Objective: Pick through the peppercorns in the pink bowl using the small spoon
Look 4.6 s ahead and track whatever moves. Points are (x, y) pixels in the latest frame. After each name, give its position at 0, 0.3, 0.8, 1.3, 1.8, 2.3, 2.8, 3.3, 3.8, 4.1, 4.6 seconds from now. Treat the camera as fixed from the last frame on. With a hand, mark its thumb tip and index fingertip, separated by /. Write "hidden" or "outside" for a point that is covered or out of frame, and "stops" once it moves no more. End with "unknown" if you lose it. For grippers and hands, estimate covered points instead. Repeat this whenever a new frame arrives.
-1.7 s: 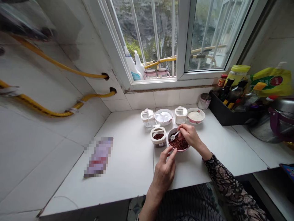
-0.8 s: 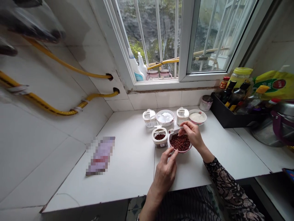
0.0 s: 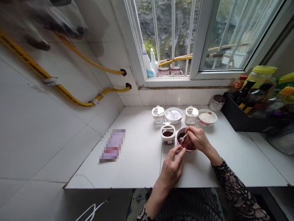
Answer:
small white plastic spoon: (184, 137) (185, 135) (187, 132) (175, 131) (187, 134) (185, 135) (185, 134) (185, 132) (179, 130) (186, 135) (186, 134)
right hand: (188, 131)/(186, 134) (191, 128)/(189, 130) (193, 126)/(192, 128) (180, 133)/(177, 133) (191, 129)/(188, 132) (191, 130)/(188, 132) (191, 129)/(189, 131) (191, 126)/(190, 128) (187, 130)/(182, 130) (191, 130)/(188, 133) (191, 129)/(189, 131)

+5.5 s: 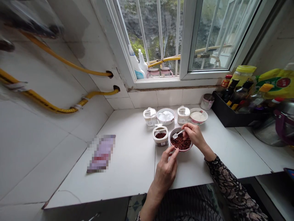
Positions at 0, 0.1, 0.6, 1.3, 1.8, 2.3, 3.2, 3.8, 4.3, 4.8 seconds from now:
small white plastic spoon: (179, 133) (179, 132) (174, 129) (179, 134) (178, 134) (178, 131) (178, 135) (178, 135) (176, 128) (176, 130)

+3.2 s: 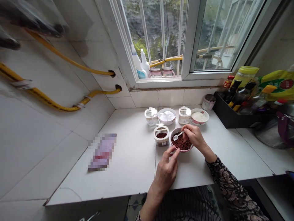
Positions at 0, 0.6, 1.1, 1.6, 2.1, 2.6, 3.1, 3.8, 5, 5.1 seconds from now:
small white plastic spoon: (179, 135) (179, 136) (177, 128) (177, 130) (180, 136) (179, 136) (179, 137) (169, 132) (180, 134) (180, 134)
right hand: (183, 130)/(181, 132) (184, 131)/(182, 132) (184, 124)/(182, 126) (184, 126)/(182, 128) (184, 131)/(182, 133) (185, 131)/(182, 133) (184, 131)/(182, 132) (177, 132)/(173, 132) (185, 130)/(183, 131) (186, 129)/(184, 130)

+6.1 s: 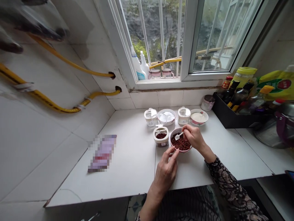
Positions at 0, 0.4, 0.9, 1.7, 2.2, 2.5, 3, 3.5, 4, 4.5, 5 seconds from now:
small white plastic spoon: (180, 135) (178, 135) (180, 132) (171, 130) (178, 136) (177, 138) (179, 135) (178, 137) (179, 136) (179, 136) (173, 125)
right hand: (185, 130)/(182, 133) (184, 131)/(182, 132) (186, 127)/(185, 128) (179, 129)/(176, 130) (181, 131)/(179, 134) (182, 131)/(180, 135) (184, 130)/(182, 132) (182, 132)/(180, 136) (184, 130)/(182, 132) (184, 130)/(182, 132) (182, 122)/(179, 124)

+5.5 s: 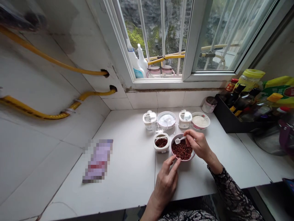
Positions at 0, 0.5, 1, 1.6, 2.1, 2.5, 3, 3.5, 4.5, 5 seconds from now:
small white plastic spoon: (181, 139) (181, 145) (180, 146) (181, 141) (171, 140) (178, 146) (180, 143) (168, 141) (179, 144) (180, 138)
right hand: (187, 135)/(184, 138) (186, 139)/(183, 143) (184, 140)/(182, 143) (187, 134)/(186, 137) (181, 140)/(176, 141) (183, 140)/(180, 144) (186, 136)/(184, 139) (176, 143)/(171, 143) (184, 138)/(182, 140) (187, 133)/(184, 136)

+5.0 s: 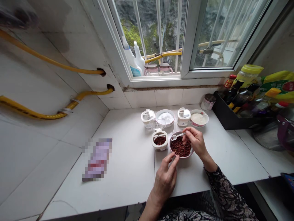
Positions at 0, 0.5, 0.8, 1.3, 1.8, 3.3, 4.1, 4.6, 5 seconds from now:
small white plastic spoon: (178, 136) (170, 136) (180, 138) (177, 142) (179, 141) (179, 141) (179, 140) (178, 143) (178, 146)
right hand: (185, 130)/(183, 133) (179, 136)/(174, 137) (185, 133)/(182, 136) (181, 137)/(179, 140) (184, 135)/(182, 138) (184, 134)/(182, 137) (185, 134)/(183, 136) (183, 137)/(181, 140) (182, 140)/(180, 143)

